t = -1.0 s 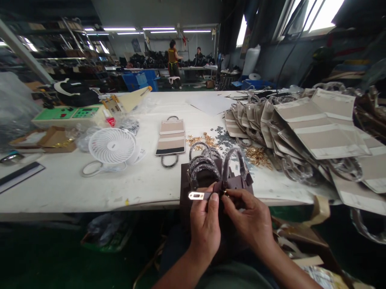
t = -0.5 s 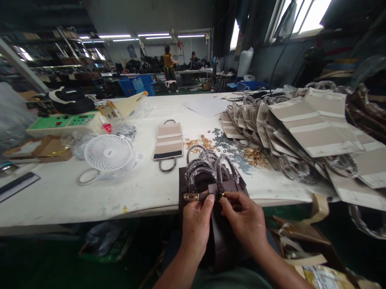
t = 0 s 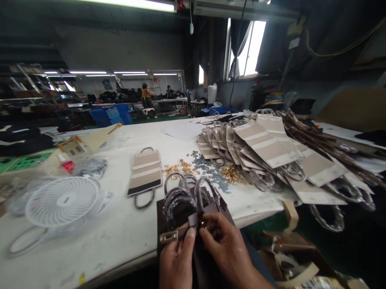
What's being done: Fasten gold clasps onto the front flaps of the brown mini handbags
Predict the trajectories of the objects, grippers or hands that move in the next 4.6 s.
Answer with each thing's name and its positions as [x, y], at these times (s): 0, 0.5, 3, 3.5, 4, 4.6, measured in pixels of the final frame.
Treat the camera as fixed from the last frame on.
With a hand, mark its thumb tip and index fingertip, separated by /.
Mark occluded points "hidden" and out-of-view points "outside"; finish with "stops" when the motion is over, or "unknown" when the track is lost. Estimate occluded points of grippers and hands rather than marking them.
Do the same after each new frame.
brown mini handbag: [205, 250] [211, 259] hidden hidden [218, 223] [220, 219]

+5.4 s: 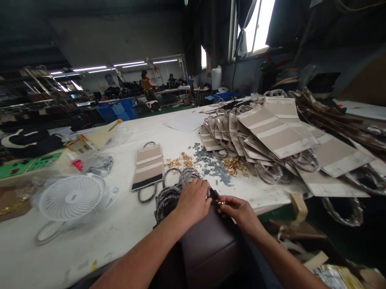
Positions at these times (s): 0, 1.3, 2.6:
brown mini handbag: [208, 237] [212, 240] [209, 246]
gold strap loop: [220, 204] [223, 197] [229, 205]
left hand: [210, 198]/[209, 189] [215, 212]/[209, 198] [214, 208]/[212, 197]
right hand: [221, 205]/[218, 200] [223, 199]/[222, 195] [233, 210]/[228, 200]

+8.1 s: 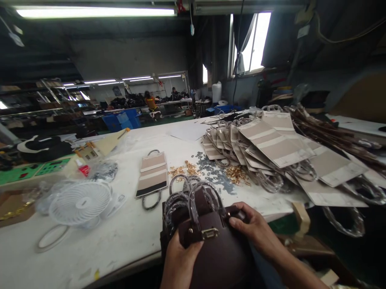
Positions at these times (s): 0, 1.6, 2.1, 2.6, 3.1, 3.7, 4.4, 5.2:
brown mini handbag: [218, 253] [205, 222] [209, 249] [209, 249] [209, 249] [209, 249] [206, 254] [211, 247]
gold clasp: hidden [196, 173] [198, 206] [203, 231] [208, 241] [212, 241] [210, 226] [212, 210]
left hand: [202, 230]/[196, 221] [194, 220]/[189, 210] [194, 214]/[193, 201] [201, 236]/[204, 227] [207, 246]/[210, 236] [208, 249]/[212, 238] [190, 244]/[175, 221] [187, 217]/[191, 208]
right hand: [231, 220]/[229, 213] [197, 173]/[196, 174] [200, 211]/[200, 203] [207, 237]/[211, 233] [212, 250]/[217, 254] [215, 236]/[216, 245] [209, 231]/[211, 232] [215, 214]/[209, 211]

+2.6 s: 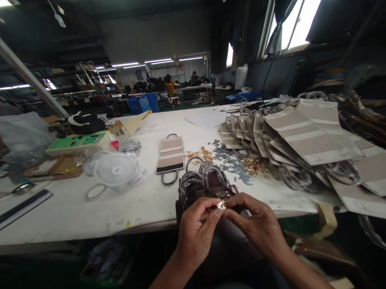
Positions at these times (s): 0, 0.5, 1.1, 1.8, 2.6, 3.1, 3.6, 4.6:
brown mini handbag: [224, 229] [224, 229] [224, 229] [220, 226] [226, 222] [227, 220] [225, 221] [224, 216]
gold clasp: [221, 206] [226, 215] [229, 215] [226, 204] [228, 192] [226, 193] [223, 193] [222, 192]
gold strap loop: hidden hidden hidden [206, 203] [207, 201] [208, 198] [208, 198] [207, 194]
left hand: [220, 209]/[222, 203] [225, 219]/[227, 211] [225, 221]/[230, 214] [205, 216]/[192, 195] [205, 192]/[208, 186] [203, 189]/[211, 186] [203, 189]/[211, 188] [201, 186]/[212, 186]
right hand: [225, 212]/[228, 210] [229, 223]/[234, 227] [233, 211]/[232, 219] [225, 208]/[226, 210] [231, 196]/[225, 192] [229, 195]/[225, 195] [227, 195]/[223, 195] [225, 193]/[223, 195]

